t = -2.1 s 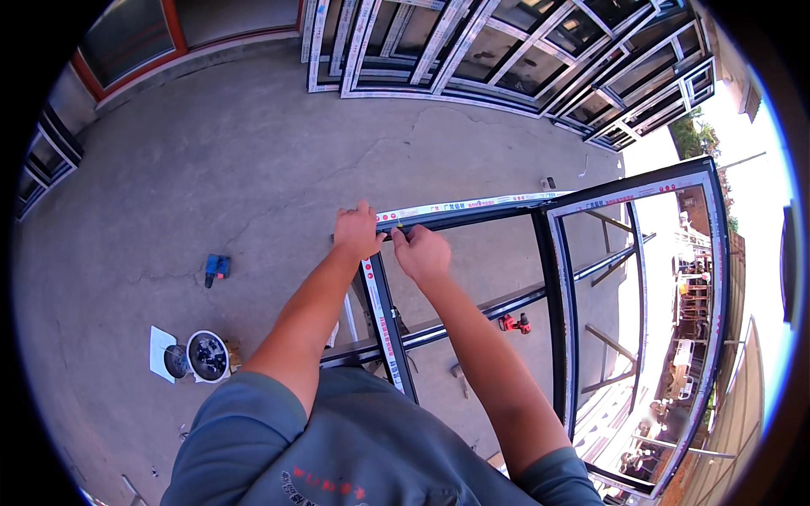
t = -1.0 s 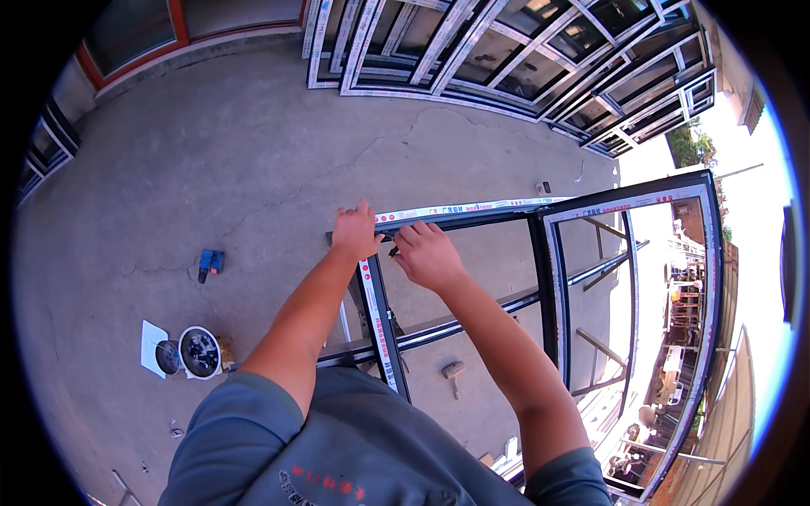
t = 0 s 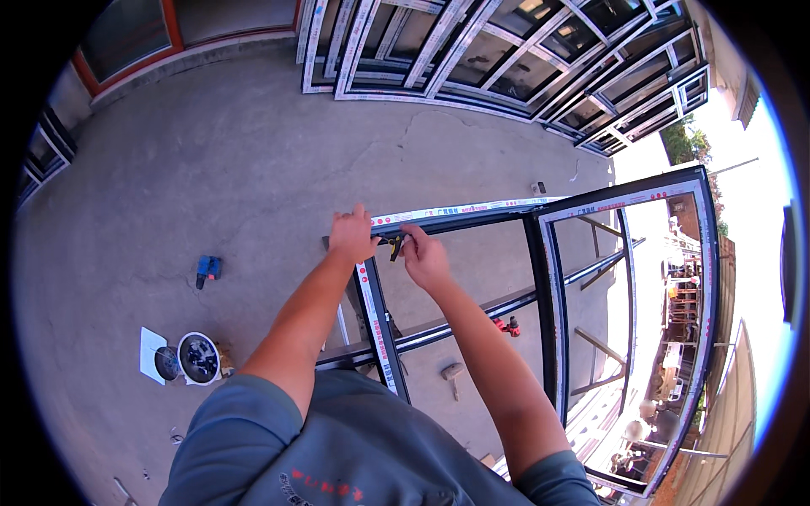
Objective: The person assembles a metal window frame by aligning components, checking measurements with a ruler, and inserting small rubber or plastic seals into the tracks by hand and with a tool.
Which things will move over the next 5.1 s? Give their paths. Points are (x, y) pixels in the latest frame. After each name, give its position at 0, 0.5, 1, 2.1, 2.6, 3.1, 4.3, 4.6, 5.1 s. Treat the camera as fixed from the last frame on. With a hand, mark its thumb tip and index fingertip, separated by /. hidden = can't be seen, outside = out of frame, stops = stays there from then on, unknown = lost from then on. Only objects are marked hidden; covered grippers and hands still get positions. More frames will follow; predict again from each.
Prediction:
right hand: (402, 245)/(403, 227) (397, 231)/(404, 247) (396, 248)/(400, 237) (401, 262)/(401, 238) (397, 258)/(396, 244) (397, 240)/(413, 217) (396, 248)/(410, 225) (389, 252)/(392, 232) (390, 261)/(381, 243)

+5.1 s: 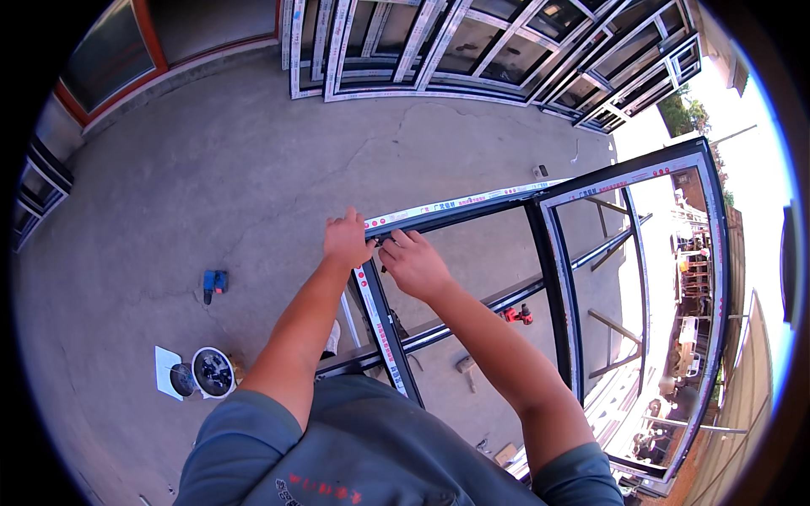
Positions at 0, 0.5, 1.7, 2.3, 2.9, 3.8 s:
hinged metal window sash: (638, 305) (638, 305) (638, 305) (638, 305) (660, 311) (657, 333)
yellow and black screwdriver: (383, 257) (395, 251) hidden (406, 245) (752, 360) (724, 347)
left hand: (371, 243)/(356, 226) (373, 244)/(358, 227) (367, 243)/(354, 225) (368, 241)/(353, 220) (357, 229)/(339, 209) (262, 326)/(267, 332)
right hand: (388, 263)/(377, 245) (393, 249)/(413, 229) (380, 263)/(386, 256) (406, 249)/(407, 246) (756, 346)/(754, 347) (721, 345)/(720, 347)

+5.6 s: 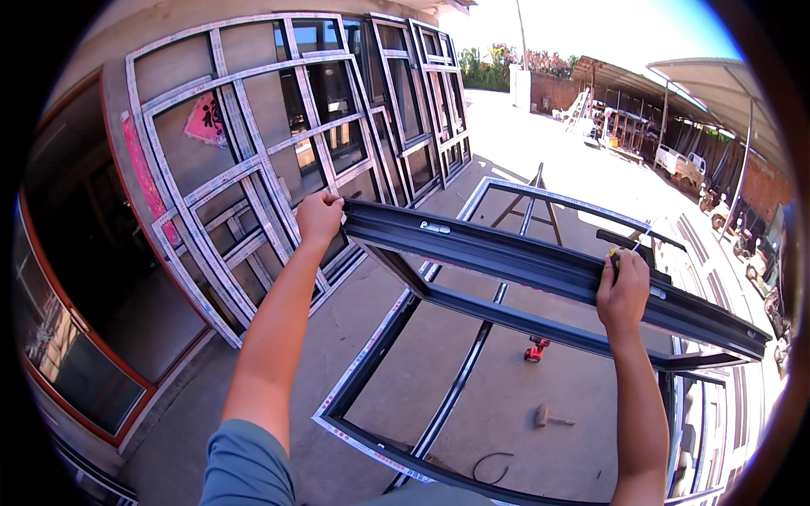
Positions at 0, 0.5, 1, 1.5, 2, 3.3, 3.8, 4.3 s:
hinged metal window sash: (532, 288) (533, 290) (529, 292) (529, 293) (526, 293) (540, 343) (530, 415) (509, 407)
yellow and black screwdriver: (615, 257) (616, 258) (615, 257) (615, 256) (613, 255) (601, 338) (530, 496) (492, 482)
left hand: (339, 201)/(335, 203) (343, 202)/(338, 203) (344, 202)/(341, 202) (339, 202)/(338, 203) (344, 201)/(345, 208) (486, 330)/(470, 296) (438, 481)/(428, 446) (458, 465)/(449, 454)
right hand: (610, 260)/(616, 255) (611, 261)/(617, 255) (612, 260)/(617, 256) (612, 259)/(617, 255) (612, 259)/(617, 253) (594, 343)/(598, 334) (512, 500)/(518, 495) (486, 491)/(485, 470)

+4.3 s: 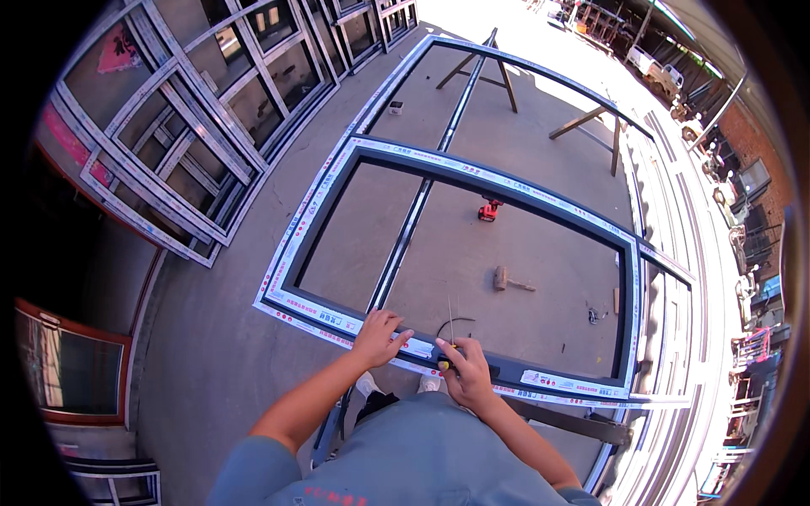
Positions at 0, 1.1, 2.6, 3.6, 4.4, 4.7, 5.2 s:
hinged metal window sash: (462, 266) (439, 272) (439, 270) (439, 271) (440, 280) (424, 279) (411, 258)
yellow and black screwdriver: (448, 357) (319, 464) (326, 453) (324, 462) outside outside (352, 488)
left hand: (410, 336)/(400, 324) (305, 452)/(324, 456) (318, 447)/(339, 450) (313, 455)/(333, 459) (360, 504)/(371, 505) (365, 505)/(372, 505) (353, 489)/(355, 488)
right hand: (444, 368)/(438, 342) (464, 323)/(477, 324) (442, 342)/(456, 340) (442, 361)/(453, 352) (443, 354)/(455, 347) (434, 337)/(446, 336) (461, 308)/(477, 312)

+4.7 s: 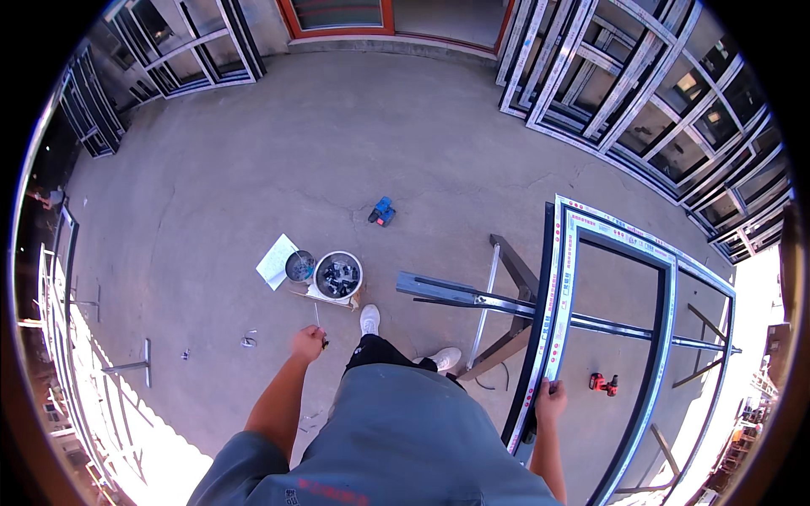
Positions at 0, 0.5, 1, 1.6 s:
hinged metal window sash: (600, 361) (607, 342) (617, 340) (599, 374)
yellow and black screwdriver: (320, 334) (328, 305) (332, 298) hidden
left hand: (322, 330)/(323, 336) (327, 306)/(327, 308) (332, 303)/(331, 301) (324, 331)/(324, 330)
right hand: (547, 379)/(548, 389) (569, 395)/(566, 409) (578, 403)/(576, 419) (555, 404)/(564, 403)

